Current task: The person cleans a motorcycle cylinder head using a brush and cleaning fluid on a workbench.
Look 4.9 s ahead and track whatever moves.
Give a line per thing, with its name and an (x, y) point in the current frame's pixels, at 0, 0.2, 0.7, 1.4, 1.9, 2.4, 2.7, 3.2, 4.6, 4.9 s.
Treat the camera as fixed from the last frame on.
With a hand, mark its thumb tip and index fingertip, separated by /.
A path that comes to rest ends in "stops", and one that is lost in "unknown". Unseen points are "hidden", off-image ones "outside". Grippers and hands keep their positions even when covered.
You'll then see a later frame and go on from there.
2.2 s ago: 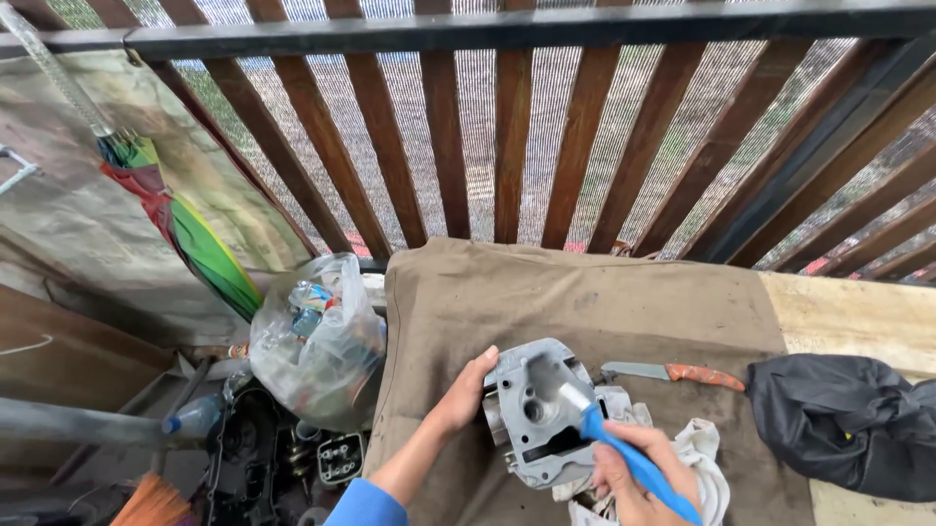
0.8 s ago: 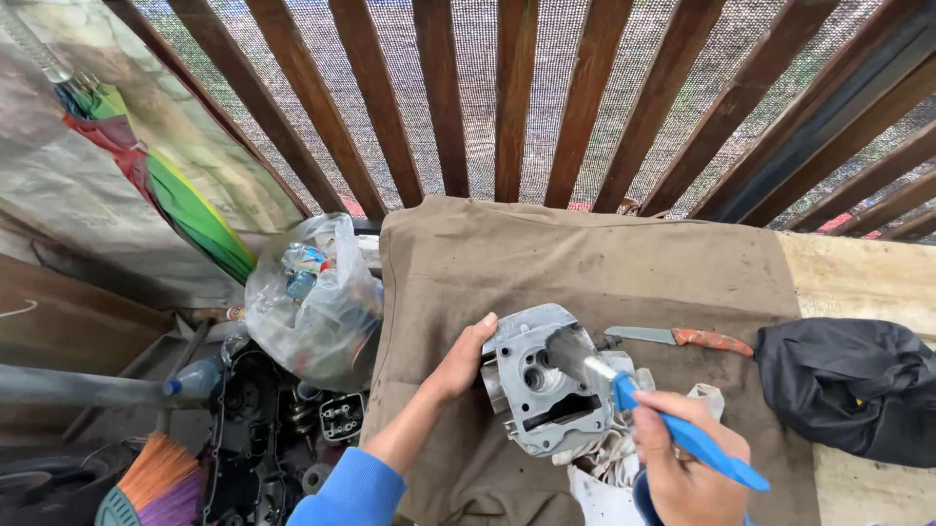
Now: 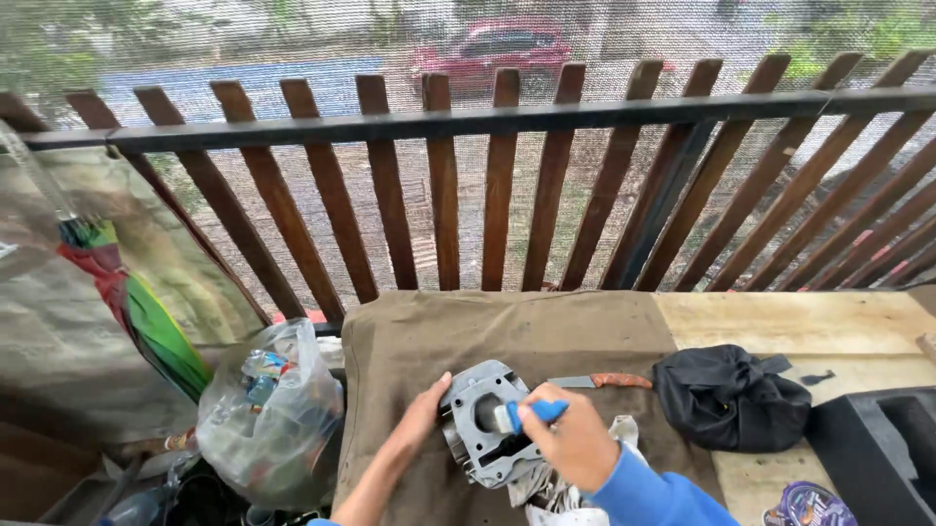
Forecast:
grey metal motorcycle cylinder head: (491, 422) (507, 399) (516, 394) (516, 398) (513, 387) (516, 399) (512, 395) stops
blue-handled paintbrush: (521, 416) (559, 382) (561, 378) (571, 373) (574, 374) (553, 394) (555, 395) (550, 388) (556, 389) (565, 379)
left hand: (448, 375)/(471, 388) (455, 358)/(486, 365) (462, 369)/(489, 367) (463, 373)/(486, 368) (462, 388)/(474, 360) (469, 422)/(466, 388) (491, 440)/(452, 401) (490, 441)/(453, 398) (505, 446)/(453, 392) (505, 447)/(454, 394)
right hand: (523, 412)/(526, 414) (564, 375)/(569, 377) (561, 373)/(568, 376) (579, 364)/(574, 371) (583, 372)/(579, 375) (556, 396)/(559, 390) (558, 392)/(558, 394) (549, 389)/(549, 387) (564, 388)/(557, 383) (571, 381)/(568, 374)

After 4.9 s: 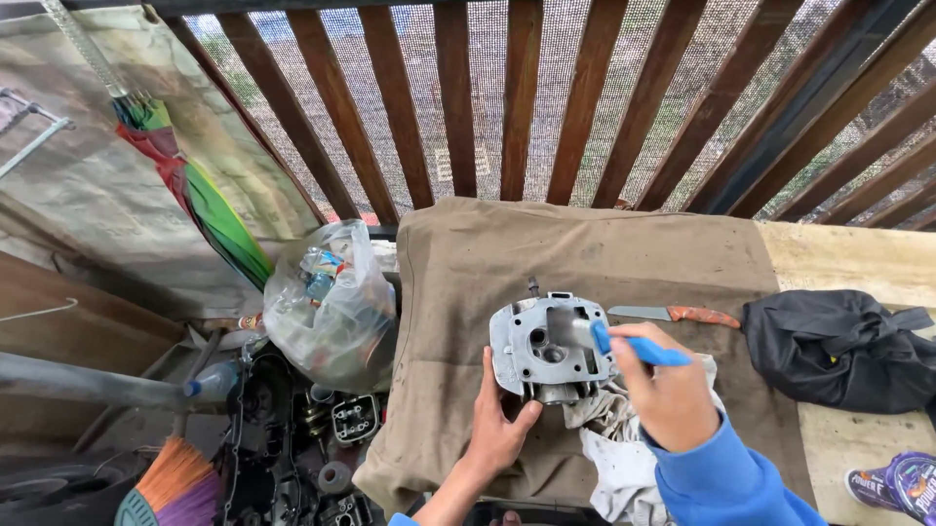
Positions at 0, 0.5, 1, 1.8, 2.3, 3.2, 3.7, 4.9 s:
blue-handled paintbrush: (611, 339) (609, 342) (602, 354) (605, 357) (619, 341) (605, 356) stops
right hand: (618, 343)/(615, 334) (612, 350)/(611, 340) (607, 363)/(604, 354) (610, 360)/(604, 353) (631, 346)/(617, 341) (618, 360)/(604, 354) (621, 353)/(604, 350) (619, 353)/(612, 349)

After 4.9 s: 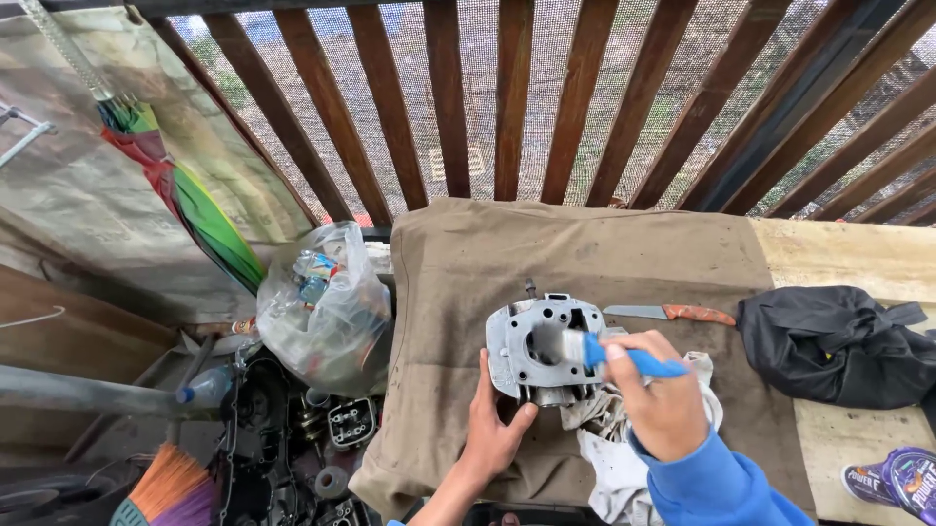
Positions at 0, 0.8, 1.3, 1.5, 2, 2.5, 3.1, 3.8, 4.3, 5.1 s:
right hand: (613, 351)/(606, 347) (602, 355)/(600, 341) (620, 350)/(611, 350) (632, 345)/(619, 343) (628, 345)/(611, 347) (607, 358)/(594, 356) (615, 354)/(609, 357) (617, 357)/(605, 349) (615, 361)/(609, 345) (601, 367)/(600, 354)

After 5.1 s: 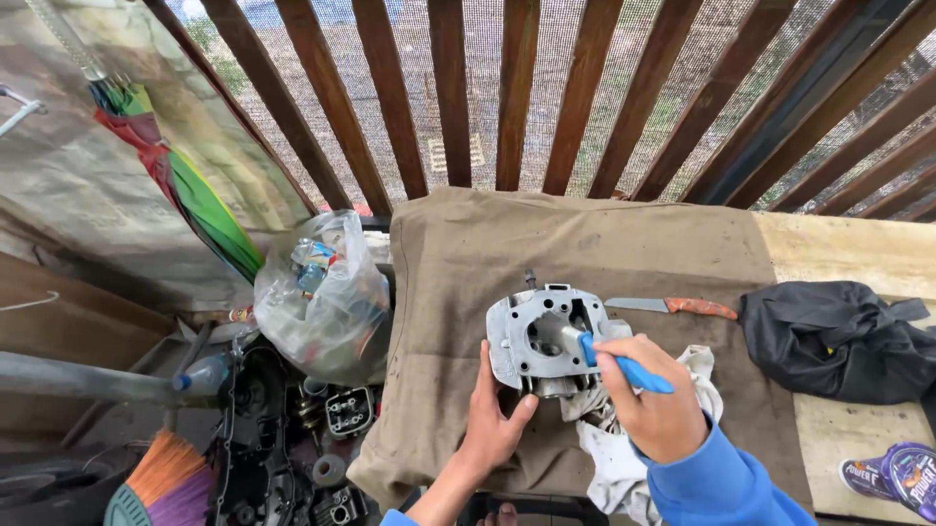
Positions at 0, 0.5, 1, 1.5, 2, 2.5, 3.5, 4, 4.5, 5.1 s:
blue-handled paintbrush: (598, 354) (593, 353) (592, 364) (599, 350) (582, 370) (581, 363) (586, 361) (598, 352) stops
right hand: (602, 361)/(601, 348) (597, 371)/(596, 352) (597, 377)/(593, 360) (595, 373)/(594, 351) (583, 384)/(582, 366) (585, 387)/(581, 363) (586, 375)/(586, 356) (599, 371)/(596, 354) (590, 379)/(591, 355) (591, 384)/(592, 360)

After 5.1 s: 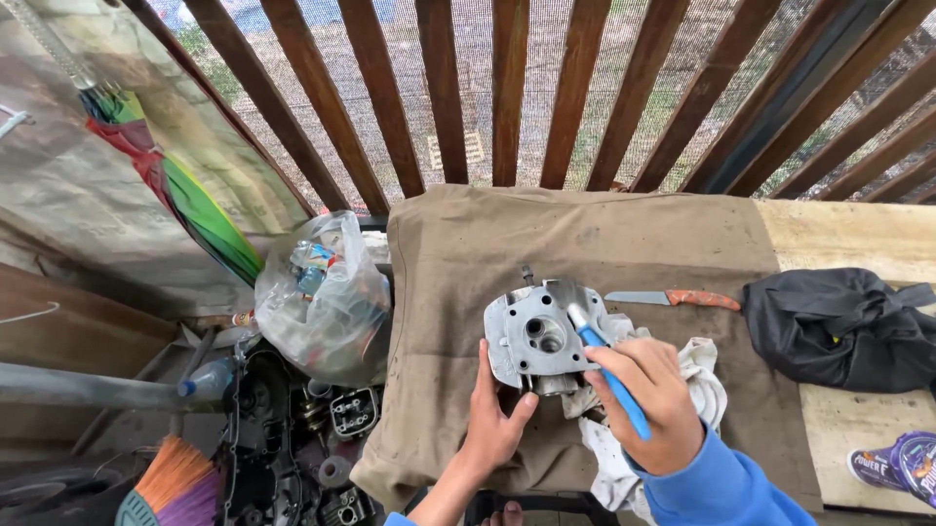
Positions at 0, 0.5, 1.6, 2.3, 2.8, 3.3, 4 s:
blue-handled paintbrush: (600, 349) (598, 357) (578, 373) (577, 374) (576, 374) (589, 359) (629, 339)
right hand: (592, 377)/(592, 354) (598, 370)/(596, 360) (577, 396)/(575, 380) (573, 397)/(574, 383) (573, 398)/(573, 383) (585, 384)/(583, 366) (618, 356)/(615, 343)

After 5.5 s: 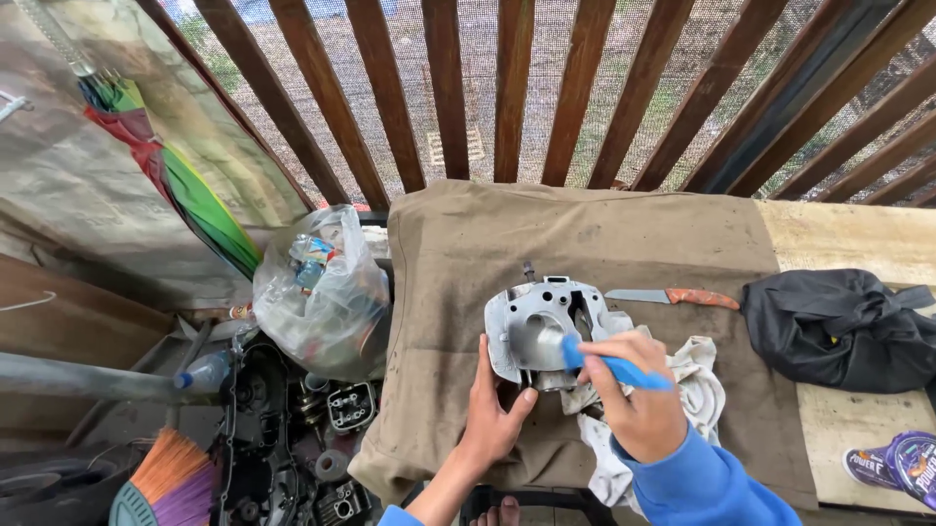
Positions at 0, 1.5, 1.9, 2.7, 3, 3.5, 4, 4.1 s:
blue-handled paintbrush: (585, 355) (615, 296) (663, 304) (605, 374) (624, 373) (557, 377) (582, 358) (578, 358)
right hand: (594, 362)/(586, 345) (637, 276)/(631, 278) (676, 296)/(663, 303) (616, 361)/(617, 363) (631, 356)/(628, 358) (576, 380)/(573, 369) (596, 365)/(595, 355) (593, 362)/(592, 354)

